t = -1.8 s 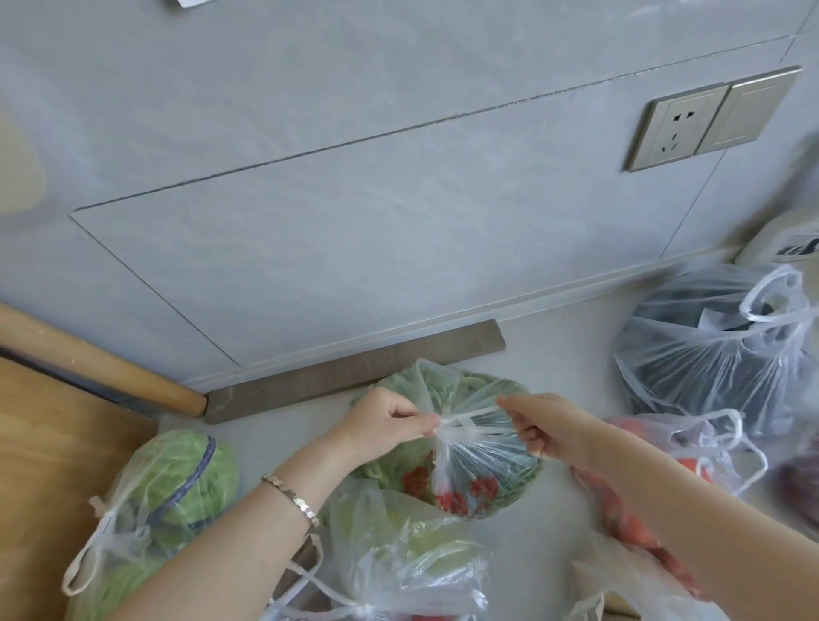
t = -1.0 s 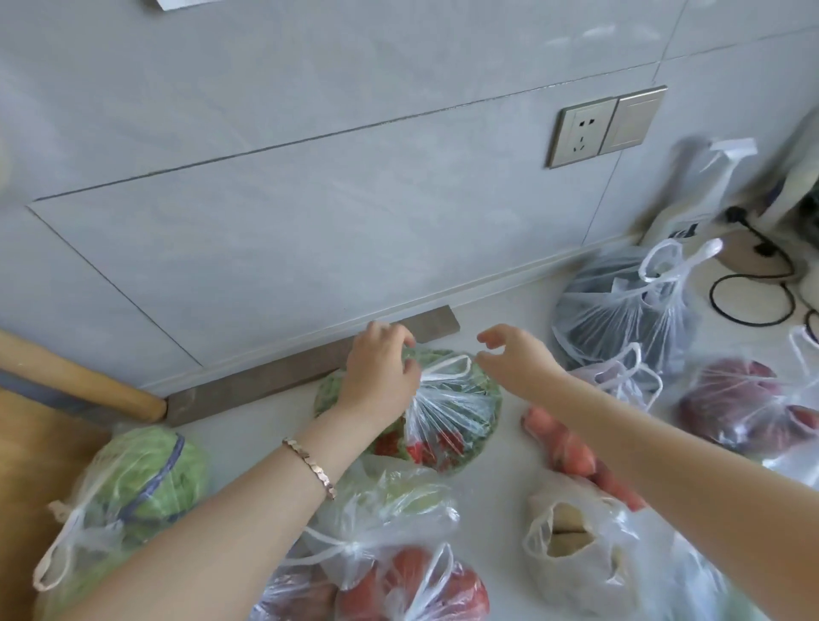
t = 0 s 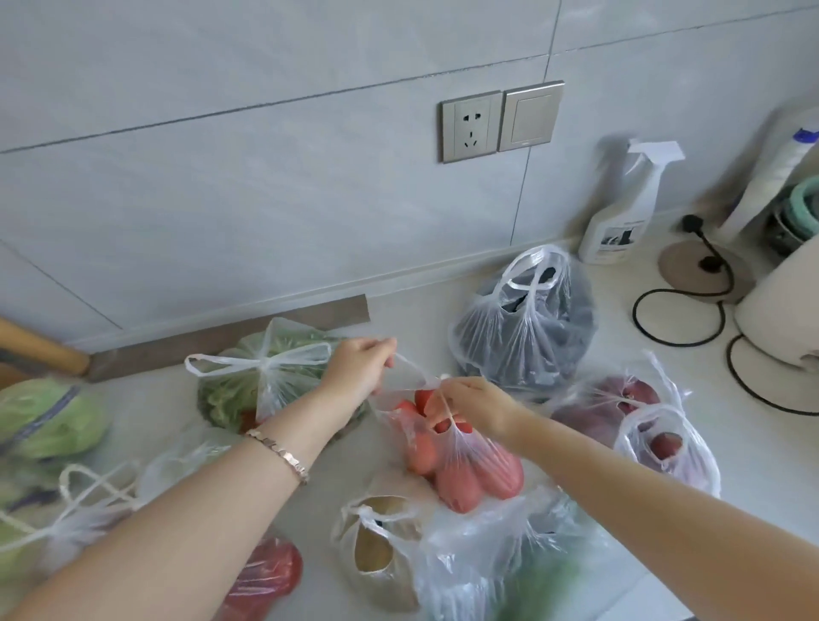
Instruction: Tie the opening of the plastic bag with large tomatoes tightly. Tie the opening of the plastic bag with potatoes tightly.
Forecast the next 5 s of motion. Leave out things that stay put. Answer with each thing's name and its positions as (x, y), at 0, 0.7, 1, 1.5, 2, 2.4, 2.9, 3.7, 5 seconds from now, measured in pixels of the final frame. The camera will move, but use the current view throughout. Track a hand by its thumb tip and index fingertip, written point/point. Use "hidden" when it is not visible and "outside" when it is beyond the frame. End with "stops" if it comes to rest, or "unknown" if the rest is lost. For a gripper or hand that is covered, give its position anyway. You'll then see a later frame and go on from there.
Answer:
plastic bag of large tomatoes: (454, 448) (415, 431) (420, 436) (428, 436) (426, 433) (423, 436) (425, 431) (416, 439) (417, 427)
left hand: (393, 343)/(390, 366) (379, 389)/(393, 354) (440, 393)/(451, 365) (389, 424)/(387, 427) (402, 430)/(384, 444) (390, 410)/(409, 390) (384, 411)/(400, 384) (428, 408)/(433, 368) (355, 398)/(368, 382)
right hand: (441, 384)/(430, 421) (417, 394)/(402, 378) (416, 398)/(404, 386) (469, 396)/(474, 397) (462, 370)/(475, 377) (456, 408)/(455, 398) (466, 401)/(481, 414) (409, 420)/(397, 399) (453, 399)/(460, 405)

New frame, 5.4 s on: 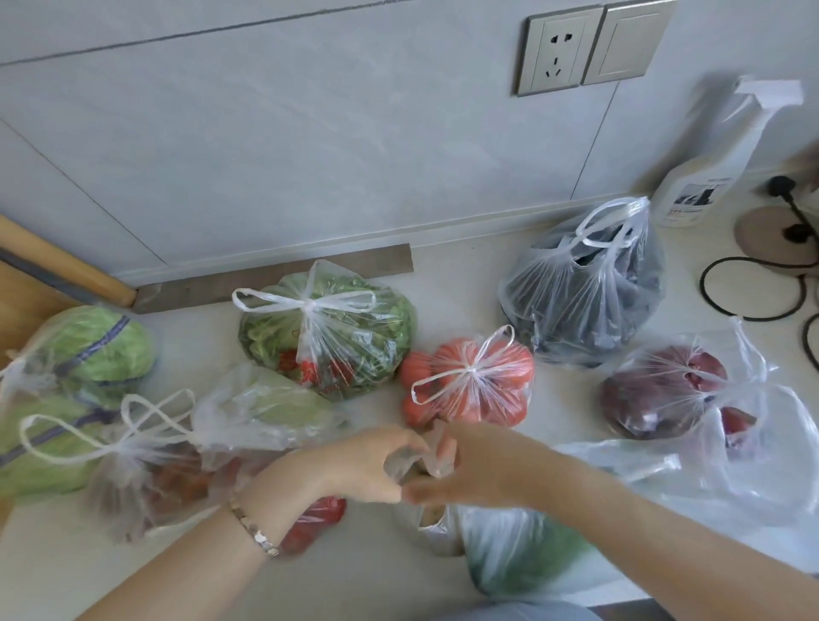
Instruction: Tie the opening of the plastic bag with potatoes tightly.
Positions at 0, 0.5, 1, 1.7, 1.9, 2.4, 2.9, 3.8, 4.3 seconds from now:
plastic bag of potatoes: (433, 502) (443, 504) (417, 478) (417, 486) (428, 503) (421, 487) (429, 487) (423, 499) (414, 493)
left hand: (403, 485)/(439, 449) (442, 492)/(431, 482) (331, 416)/(333, 430) (397, 481)/(405, 428) (433, 485)/(436, 415) (381, 473)/(357, 494) (420, 476)/(398, 502) (422, 471)/(433, 429) (423, 473)/(421, 490)
right hand: (399, 497)/(433, 487) (454, 418)/(444, 443) (471, 407)/(467, 440) (444, 487)/(429, 474) (403, 496)/(392, 484) (452, 458)/(461, 462) (453, 436)/(470, 447) (421, 468)/(400, 454) (432, 480)/(453, 489)

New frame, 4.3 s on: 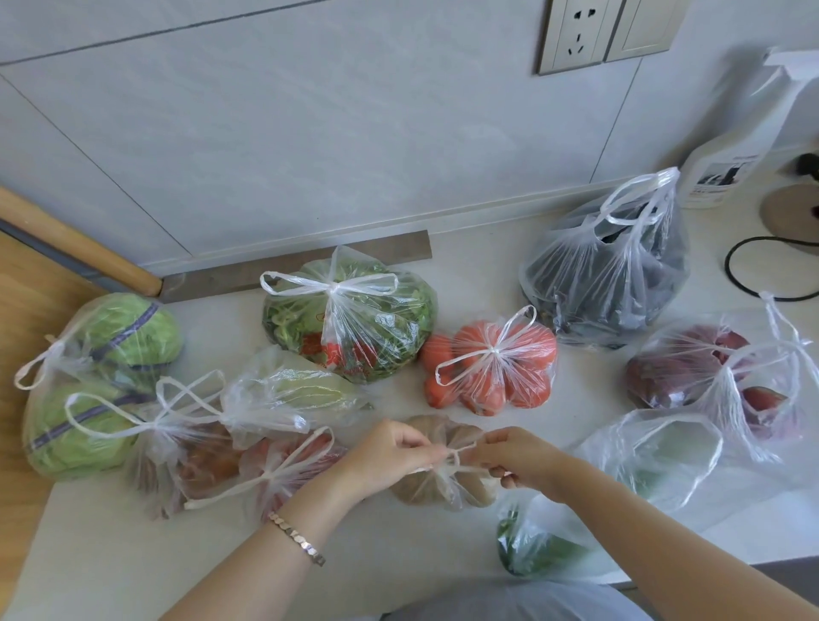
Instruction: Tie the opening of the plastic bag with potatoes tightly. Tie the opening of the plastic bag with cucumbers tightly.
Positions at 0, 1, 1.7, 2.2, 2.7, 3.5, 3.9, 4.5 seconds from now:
plastic bag of potatoes: (445, 464) (433, 459) (449, 459) (501, 446) stops
plastic bag of green cucumbers: (601, 489) (601, 489) (601, 489) (598, 504) (540, 453) (553, 456) (558, 467) (554, 489)
left hand: (451, 448)/(449, 464) (426, 438)/(427, 448) (393, 416)/(399, 430) (610, 476)/(598, 445) (454, 381)/(477, 343) (463, 322)/(475, 325) (521, 330)/(502, 339) (606, 436)/(594, 349)
right hand: (459, 456)/(481, 463) (443, 423)/(465, 443) (477, 404)/(488, 426) (636, 465)/(631, 402) (668, 353)/(705, 294) (682, 311)/(661, 326) (636, 380)/(614, 365) (590, 440)/(588, 395)

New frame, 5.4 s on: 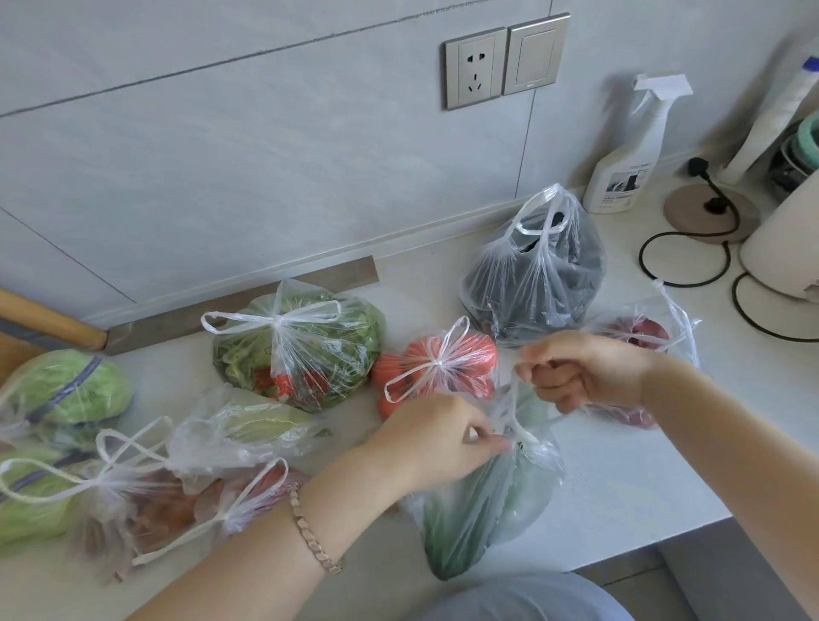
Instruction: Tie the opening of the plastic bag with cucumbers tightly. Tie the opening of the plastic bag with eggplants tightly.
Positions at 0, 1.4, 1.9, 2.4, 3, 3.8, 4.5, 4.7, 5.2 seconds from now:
plastic bag of green cucumbers: (484, 487) (480, 488) (469, 478) (463, 492) (481, 491) (479, 440) stops
plastic bag of dark eggplant-like vegetables: (532, 271) (532, 271) (532, 271) (532, 271) (532, 271) (532, 271) (552, 273) (552, 267) (560, 247)
left hand: (512, 431)/(494, 437) (491, 438)/(451, 453) (427, 397)/(427, 424) (510, 437)/(514, 404) (484, 468)/(455, 487) (474, 314)/(477, 326) (550, 191)/(559, 182) (535, 175)/(549, 172) (473, 122)/(493, 113)
right hand: (515, 370)/(548, 372) (509, 405)/(542, 422) (533, 384)/(553, 401) (486, 427)/(496, 436) (540, 404)/(565, 399) (544, 332)/(537, 333) (562, 235)/(529, 212) (564, 209)/(546, 206) (647, 127)/(626, 147)

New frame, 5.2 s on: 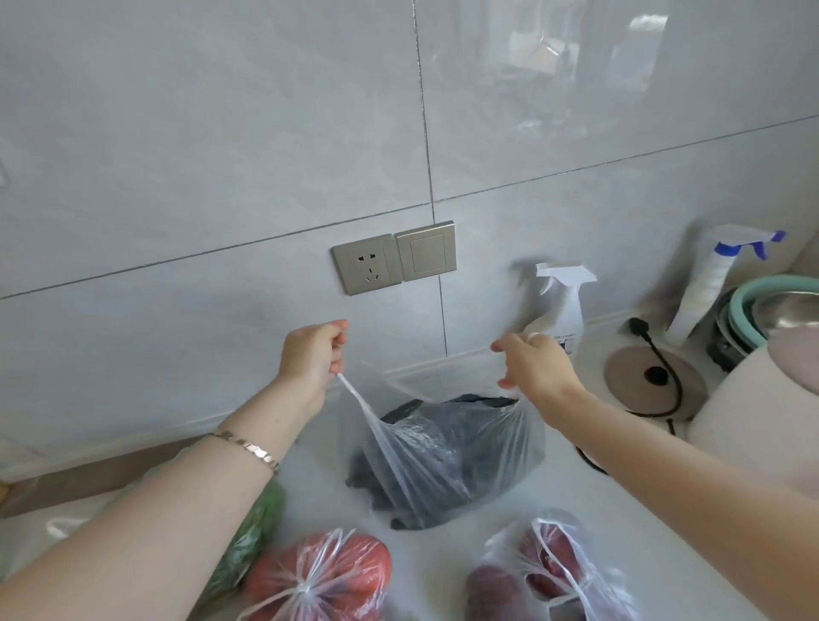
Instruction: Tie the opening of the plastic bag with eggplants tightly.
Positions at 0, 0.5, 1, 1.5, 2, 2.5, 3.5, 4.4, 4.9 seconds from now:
left hand: (336, 333)/(350, 329) (355, 367)/(369, 348) (386, 380)/(409, 357) (460, 425)/(459, 365) (414, 376)/(403, 391) (395, 407)/(394, 418) (438, 454)/(437, 417) (392, 389)/(398, 399) (451, 418)/(456, 398)
right hand: (507, 348)/(493, 362) (519, 331)/(515, 353) (468, 377)/(442, 378) (422, 416)/(429, 413) (487, 393)/(498, 387) (473, 384)/(490, 384) (440, 439)/(451, 409) (494, 395)/(489, 408) (437, 422)/(446, 423)

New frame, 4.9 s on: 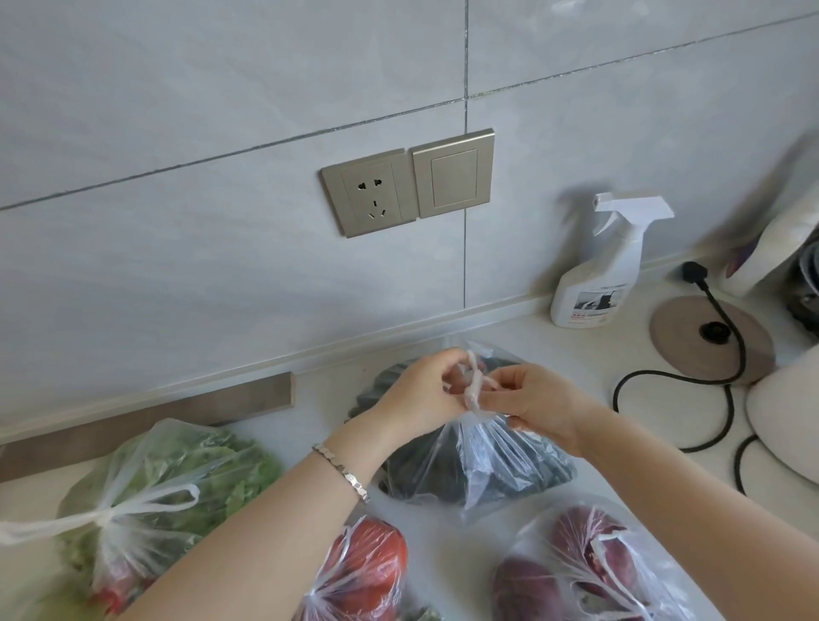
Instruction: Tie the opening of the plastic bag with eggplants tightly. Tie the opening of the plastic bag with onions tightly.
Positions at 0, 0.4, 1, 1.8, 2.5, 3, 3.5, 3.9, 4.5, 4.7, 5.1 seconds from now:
plastic bag of red onions: (582, 567) (582, 567) (582, 567) (597, 596) (601, 611) outside outside (561, 619) (559, 612) outside outside
left hand: (483, 400)/(492, 376) (467, 398)/(467, 426) (402, 376)/(400, 369) outside outside outside outside outside (477, 571)/(499, 572) outside/(570, 579) outside
right hand: (466, 406)/(479, 410) (521, 385)/(532, 388) (529, 386)/(525, 393) (713, 588)/outside (718, 618)/outside outside outside outside (655, 597)/outside outside/(573, 615) outside

